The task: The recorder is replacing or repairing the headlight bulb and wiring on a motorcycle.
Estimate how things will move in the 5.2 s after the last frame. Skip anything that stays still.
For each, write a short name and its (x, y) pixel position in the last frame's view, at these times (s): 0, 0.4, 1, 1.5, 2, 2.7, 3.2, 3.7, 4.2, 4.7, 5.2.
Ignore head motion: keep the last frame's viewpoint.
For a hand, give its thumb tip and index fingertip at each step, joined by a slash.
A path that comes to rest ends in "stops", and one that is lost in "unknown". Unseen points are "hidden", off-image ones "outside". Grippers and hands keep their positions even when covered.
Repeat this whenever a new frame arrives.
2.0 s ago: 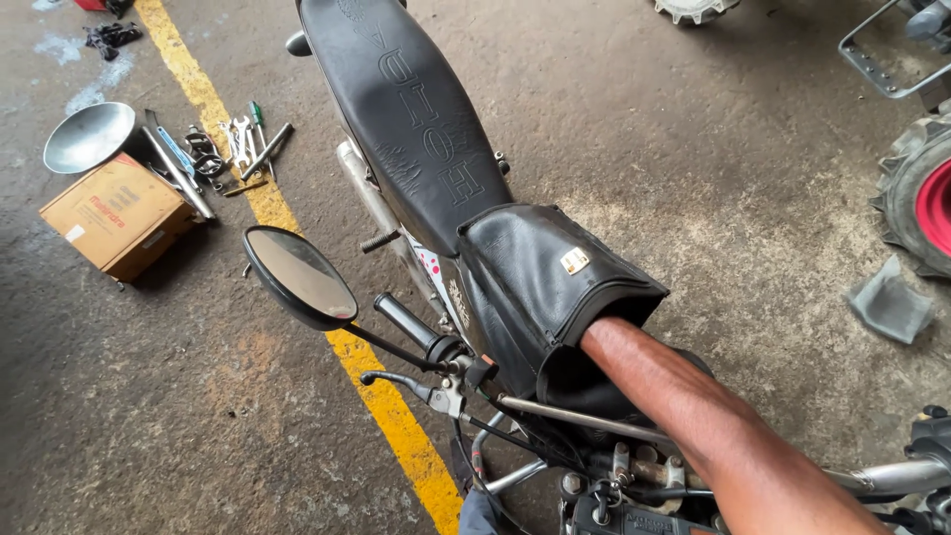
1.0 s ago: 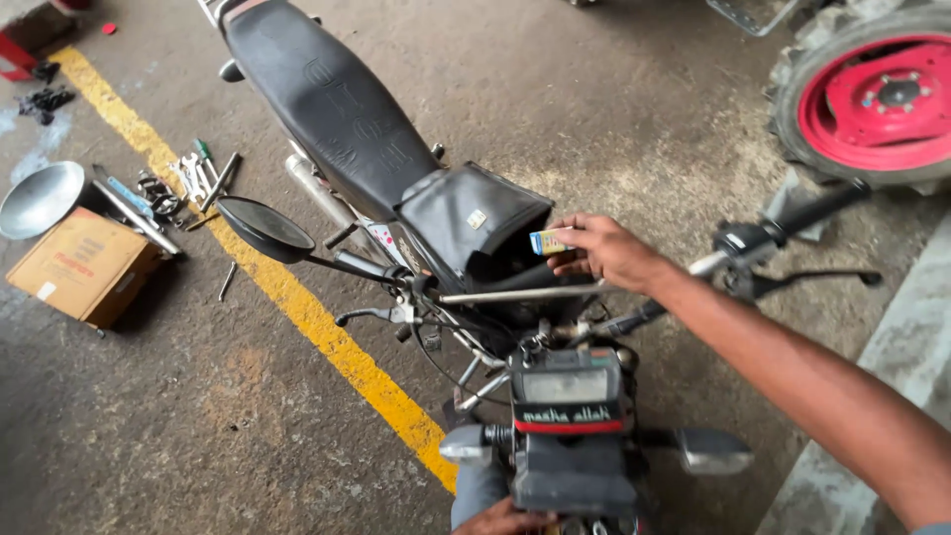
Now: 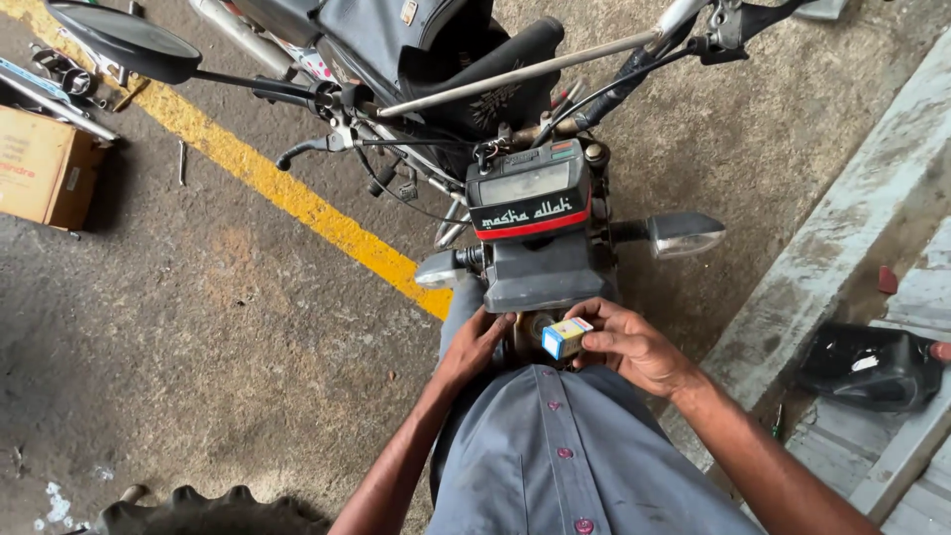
small yellow and blue bulb box: (566, 337) (546, 331) (564, 261) (559, 257) (564, 248) (566, 253) (587, 241) (594, 233) (582, 247) (593, 239) (770, 142)
rusty headlight reflector housing: (532, 340) (545, 364) stops
left hand: (508, 315)/(503, 304) (525, 345)/(515, 326) (547, 295)/(527, 263) (519, 279)/(529, 252) (529, 263)/(548, 247) (529, 249)/(554, 244) (544, 258)/(560, 243) (553, 274)/(567, 239) (546, 254)/(564, 257) (567, 266)/(573, 261) (545, 260)/(569, 256)
right hand: (587, 336)/(567, 317) (569, 343)/(559, 314) (586, 281)/(582, 247) (582, 277)/(581, 235) (594, 249)/(585, 217) (579, 269)/(588, 236) (616, 246)/(622, 215) (639, 217)/(623, 207) (607, 262)/(614, 234) (629, 248)/(632, 221) (775, 168)/(820, 124)

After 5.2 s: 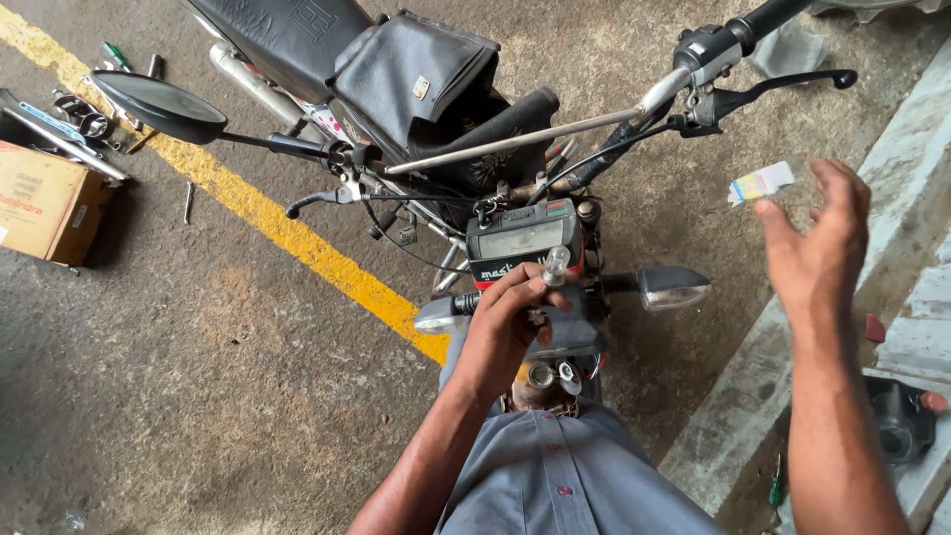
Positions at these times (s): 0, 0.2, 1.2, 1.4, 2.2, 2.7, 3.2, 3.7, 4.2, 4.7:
small yellow and blue bulb box: (762, 183) (664, 228) stops
clear glass headlight bulb: (556, 267) (574, 273) (584, 277) (585, 283) (580, 274) (552, 278) (560, 267) (565, 270) (603, 377) (603, 401)
blackened headlight bulb: (536, 315) (534, 312) (520, 300) (519, 298) hidden hidden hidden hidden hidden hidden
left hand: (537, 281)/(560, 280) (550, 283)/(575, 290) (509, 309)/(537, 256) (506, 305)/(535, 251) (491, 262)/(490, 239) (450, 117)/(454, 105) (450, 128)/(450, 127) (447, 95)/(448, 101) (445, 347)/(452, 342) (493, 360)/(515, 363)
right hand: (761, 207)/(803, 167) (651, 276)/(633, 250) (610, 297)/(585, 282) (609, 303)/(580, 284) (596, 297)/(577, 278) (568, 298)/(551, 285) (574, 285)/(557, 273) (581, 291)/(563, 276) (621, 386)/(596, 380) (587, 413)/(579, 402)

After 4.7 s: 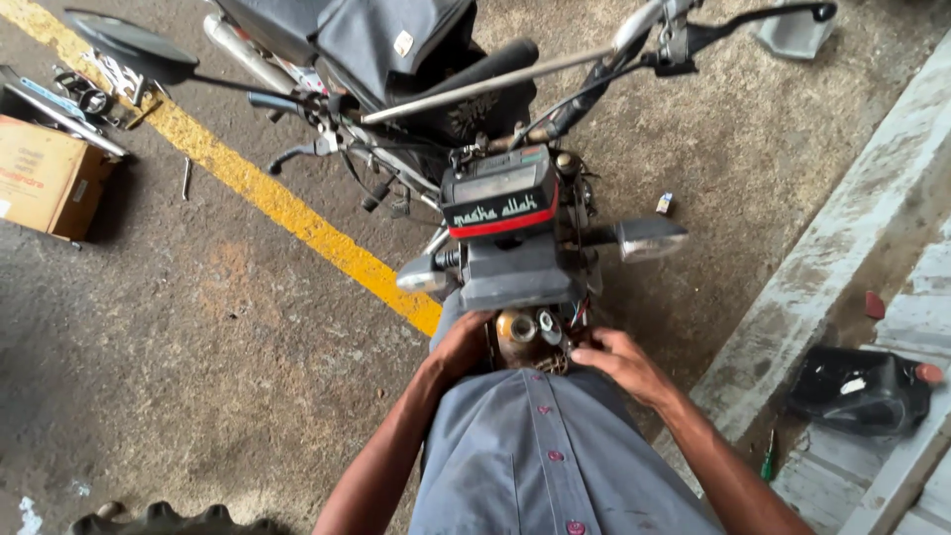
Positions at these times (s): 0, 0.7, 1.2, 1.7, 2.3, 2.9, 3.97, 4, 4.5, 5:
clear glass headlight bulb: (592, 335) (592, 368) (554, 362) (529, 346) (534, 333) (528, 331) stops
right hand: (578, 358)/(571, 352) (597, 381)/(588, 362) (561, 376)/(561, 349) (539, 364)/(544, 345) (535, 347)/(548, 334) (535, 341)/(537, 323) (538, 345)/(538, 328) (538, 345)/(538, 329) (571, 336)/(565, 323) (571, 341)/(572, 313)

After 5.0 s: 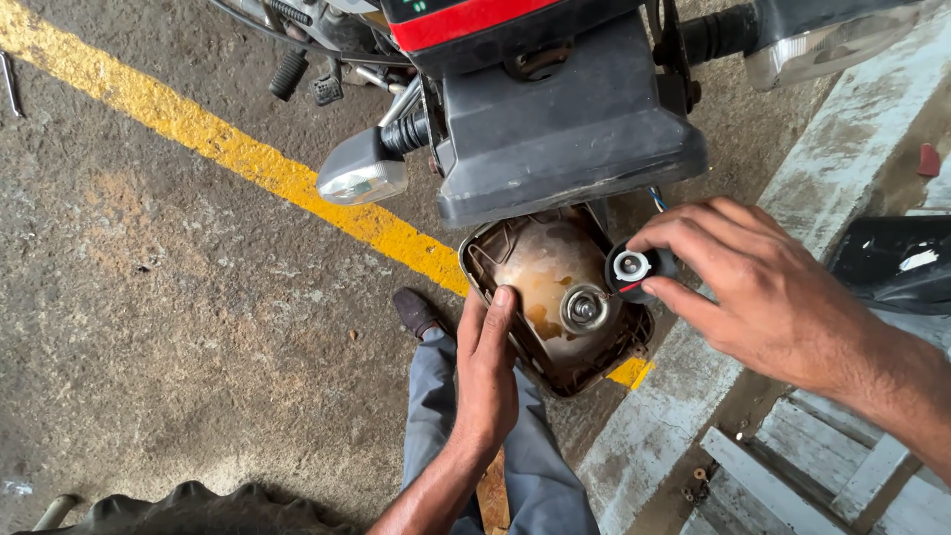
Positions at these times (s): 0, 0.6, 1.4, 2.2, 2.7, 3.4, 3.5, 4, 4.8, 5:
black bulb socket with wires: (633, 269) (633, 263) (634, 254) (630, 256) (625, 244) (633, 271) (626, 266) (631, 273) (631, 267) (628, 265)
left hand: (500, 294)/(513, 261) (498, 293)/(509, 262) (498, 288)/(516, 266) (496, 294)/(497, 262) stops
right hand: (655, 301)/(649, 250) (623, 319)/(626, 295) (617, 320)/(605, 294) (655, 288)/(642, 239) (635, 279)/(646, 239) (629, 288)/(644, 277) (639, 281)/(648, 268) (660, 302)/(642, 259) (652, 297)/(659, 273) (659, 287)/(653, 257)

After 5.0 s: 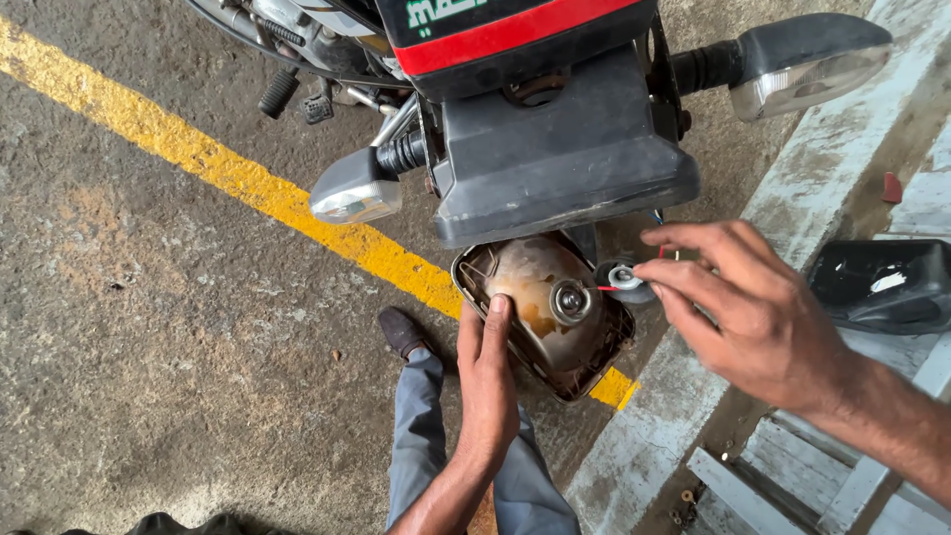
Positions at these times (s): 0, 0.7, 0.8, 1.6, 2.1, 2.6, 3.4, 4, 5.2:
black bulb socket with wires: (626, 279) (623, 272) (618, 270) (636, 291) (646, 302) (660, 299) (649, 300) (645, 272) hidden
left hand: (494, 301)/(499, 275) (499, 303)/(500, 275) (491, 304)/(499, 281) (494, 311)/(495, 283) (495, 307)/(483, 282) (503, 309)/(495, 278) (499, 302)/(502, 274) (494, 316)/(502, 301) unknown
right hand: (657, 301)/(651, 272) (651, 308)/(659, 271) (665, 325)/(671, 300) (659, 316)/(649, 279) (689, 303)/(653, 300) (699, 288)/(681, 271) (686, 301)/(669, 297) (686, 315)/(680, 291) (706, 195)/(722, 190)

